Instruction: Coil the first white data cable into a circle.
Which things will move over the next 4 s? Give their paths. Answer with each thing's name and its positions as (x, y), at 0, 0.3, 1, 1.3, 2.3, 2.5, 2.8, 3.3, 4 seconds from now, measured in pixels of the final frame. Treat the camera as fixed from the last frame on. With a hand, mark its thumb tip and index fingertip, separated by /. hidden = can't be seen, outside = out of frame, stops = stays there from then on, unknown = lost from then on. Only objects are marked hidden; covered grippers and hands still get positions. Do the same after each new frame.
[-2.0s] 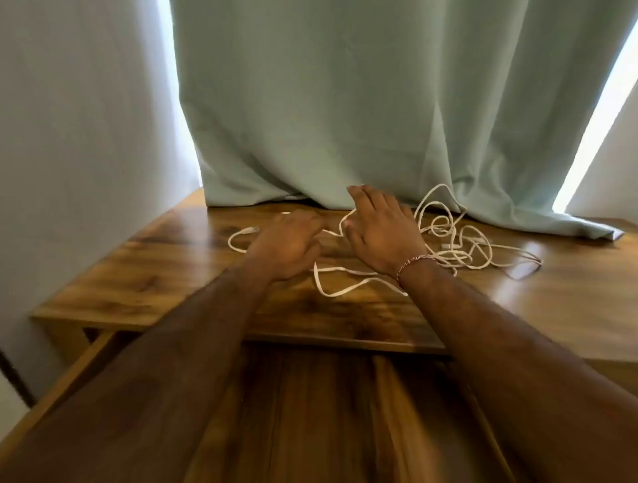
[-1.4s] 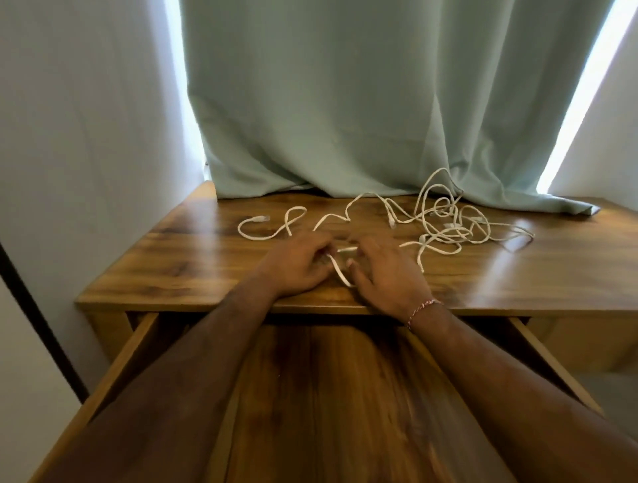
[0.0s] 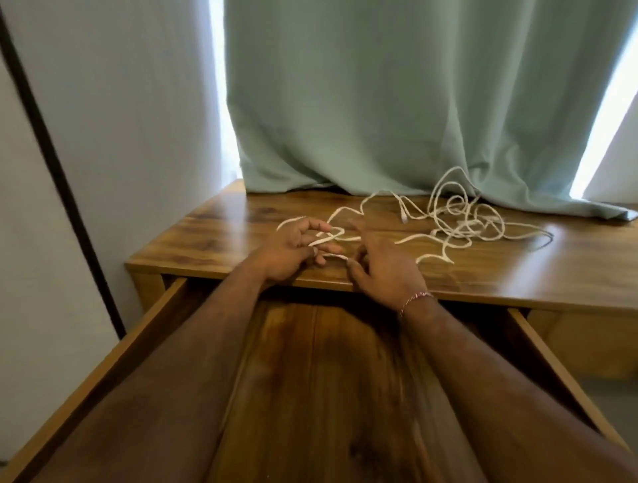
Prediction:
white data cable: (331, 242) (342, 254) (375, 269) (374, 247) (378, 215) (379, 218) (369, 207) (316, 187) (356, 230)
left hand: (314, 253)/(328, 237) (323, 259)/(332, 254) (350, 274)/(358, 264) (340, 248)/(331, 252) (309, 223)/(308, 198) (315, 224)/(307, 199) (324, 206)/(328, 153) (383, 242)/(410, 197) (336, 205)/(328, 219)
right hand: (348, 261)/(348, 222) (366, 253)/(366, 246) (400, 267)/(396, 264) (418, 248)/(418, 243) (464, 213)/(464, 207) (452, 214)/(456, 216) (402, 212)/(403, 229) (385, 239)/(386, 253) (386, 228)/(383, 248)

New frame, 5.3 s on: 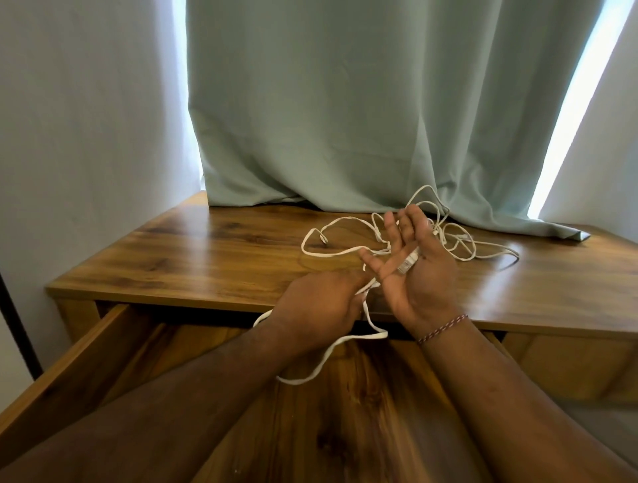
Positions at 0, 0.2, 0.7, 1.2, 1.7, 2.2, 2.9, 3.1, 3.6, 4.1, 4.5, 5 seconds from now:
white data cable: (371, 289) (376, 289) (365, 266) (349, 258) (360, 247) (377, 260) (391, 247) (362, 254) (361, 269) (364, 269) (387, 249) (384, 244)
white data cable: (447, 233) (447, 233) (447, 233) (447, 233) (447, 233) (447, 233) (447, 233) (447, 233) (447, 233) (447, 233) (422, 228) (430, 239)
left hand: (368, 290)/(369, 281) (370, 287)/(358, 289) (336, 252)/(340, 245) (331, 237)/(322, 241) (344, 234)/(321, 268) (356, 260)/(364, 276) (357, 259)/(342, 261) (351, 250)/(334, 252) (351, 257)/(337, 262) (324, 245)/(324, 260) (343, 269)/(334, 276) (350, 272)/(338, 272)
right hand: (413, 221)/(403, 207) (405, 226)/(407, 208) (393, 239)/(385, 242) (361, 245)/(356, 284) (358, 257)/(355, 285) (383, 223)/(378, 198) (382, 238)/(370, 242) (354, 236)/(346, 281) (343, 279)/(342, 308) (360, 228)/(341, 248) (420, 221)/(406, 208) (366, 244)/(372, 259)

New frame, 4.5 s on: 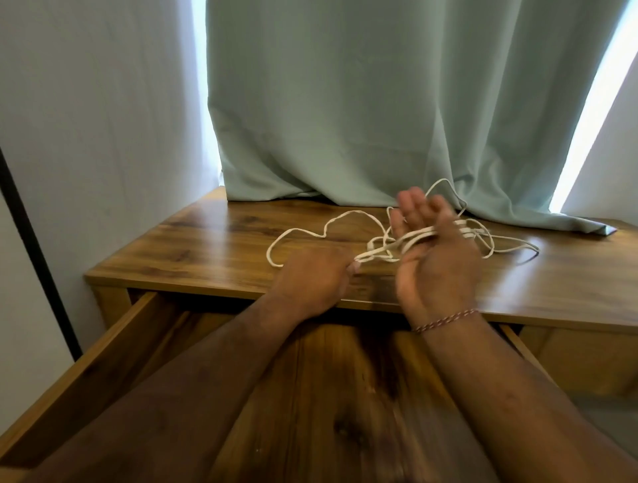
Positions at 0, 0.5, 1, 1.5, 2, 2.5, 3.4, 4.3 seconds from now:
white data cable: (404, 241) (401, 236) (378, 250) (381, 258) (378, 260) (386, 265) (438, 238) (368, 251)
white data cable: (439, 219) (447, 228) (434, 231) stops
left hand: (360, 261)/(350, 267) (367, 263)/(354, 264) (352, 258)/(327, 245) (329, 261)/(322, 219) (356, 253)/(355, 251) (351, 243)/(358, 267) (378, 280)/(380, 280) (349, 256)/(350, 252)
right hand: (437, 213)/(422, 201) (382, 236)/(388, 251) (360, 248)/(356, 279) (360, 260)/(366, 287) (352, 257)/(361, 291) (373, 232)/(367, 261) (449, 215)/(432, 213) (348, 265)/(352, 274)

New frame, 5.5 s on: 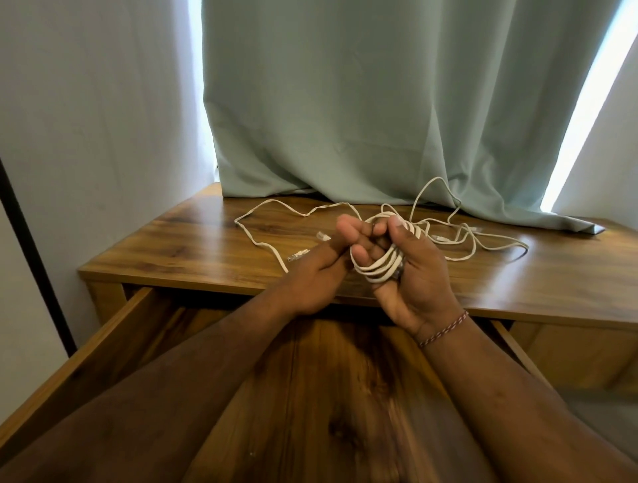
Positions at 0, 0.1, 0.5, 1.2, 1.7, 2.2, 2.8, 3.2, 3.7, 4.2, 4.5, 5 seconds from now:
white data cable: (386, 261) (385, 256) (392, 245) (401, 232) (355, 267) (352, 267) (390, 250) (398, 246) (393, 249) (389, 240) (392, 234) (400, 236)
left hand: (355, 248)/(372, 238) (357, 250)/(372, 245) (367, 264)/(373, 258) (347, 273)/(353, 258) (343, 265)/(347, 250) (345, 267)/(359, 242) (364, 281)/(360, 208) (369, 274)/(359, 253) (376, 254)/(368, 252) (373, 254)/(366, 255) (374, 248)/(359, 268) (313, 244)/(321, 231)
right hand: (387, 219)/(372, 235) (382, 220)/(367, 226) (378, 230)/(368, 213) (389, 247)/(384, 239) (340, 266)/(335, 287) (337, 278)/(341, 303) (374, 233)/(354, 245) (390, 225)/(369, 237) (384, 225)/(366, 235) (376, 224)/(356, 236) (375, 221)/(357, 240) (400, 219)/(390, 238)

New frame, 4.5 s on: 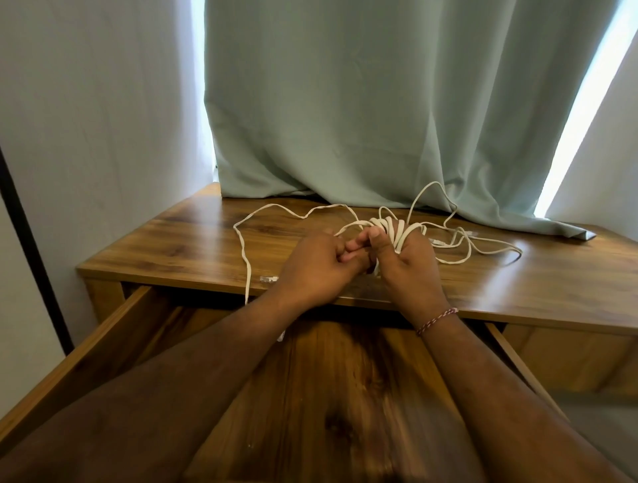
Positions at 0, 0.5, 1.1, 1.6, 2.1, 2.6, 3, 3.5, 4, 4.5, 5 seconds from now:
white data cable: (390, 237) (398, 239) (406, 244) (393, 250) (398, 247) (408, 246) (429, 233) (418, 238) (427, 240) (396, 245) (371, 270)
left hand: (372, 250)/(357, 270) (312, 245)/(320, 233) (289, 292)/(282, 279) (271, 277)/(230, 287) (267, 234)/(260, 243) (318, 235)/(322, 228) (341, 259)/(341, 227) (321, 215)/(336, 225) (278, 234)/(277, 236) (302, 198)/(300, 178) (359, 231)/(380, 245)
right hand: (373, 224)/(356, 242) (398, 223)/(388, 241) (412, 235)/(401, 248) (396, 236)/(382, 253) (400, 236)/(386, 252) (409, 235)/(394, 249) (436, 215)/(412, 231) (427, 223)/(411, 238) (446, 228)/(440, 235) (407, 220)/(396, 237) (369, 236)/(366, 259)

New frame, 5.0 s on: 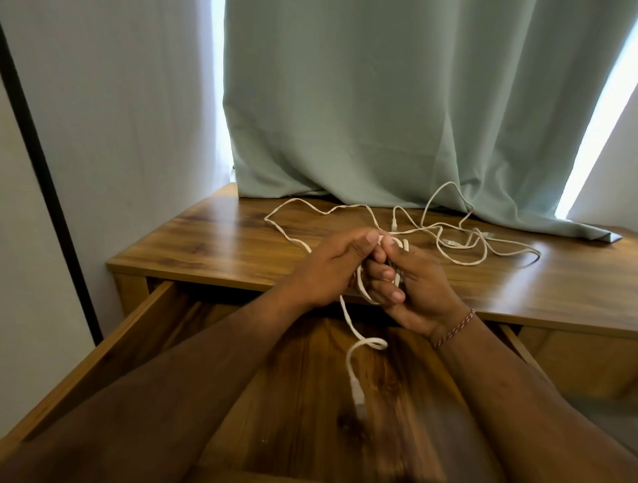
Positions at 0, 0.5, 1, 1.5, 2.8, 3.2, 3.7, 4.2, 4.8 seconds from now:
white data cable: (384, 269) (380, 273) (382, 267) (364, 261) (303, 230) (325, 238) (343, 246) (343, 258) (351, 271)
left hand: (372, 231)/(392, 245) (378, 230)/(381, 263) (361, 228)/(376, 250) (367, 229)/(367, 241) (286, 194)/(282, 214) (311, 200)/(301, 224) (331, 207)/(311, 237) (340, 219)/(316, 247) (350, 235)/(327, 259)
right hand: (382, 236)/(379, 258) (378, 239)/(373, 261) (370, 232)/(366, 251) (372, 250)/(368, 256) (373, 238)/(363, 249) (406, 223)/(400, 215) (413, 239)/(404, 243) (382, 244)/(373, 245) (379, 243)/(372, 242)

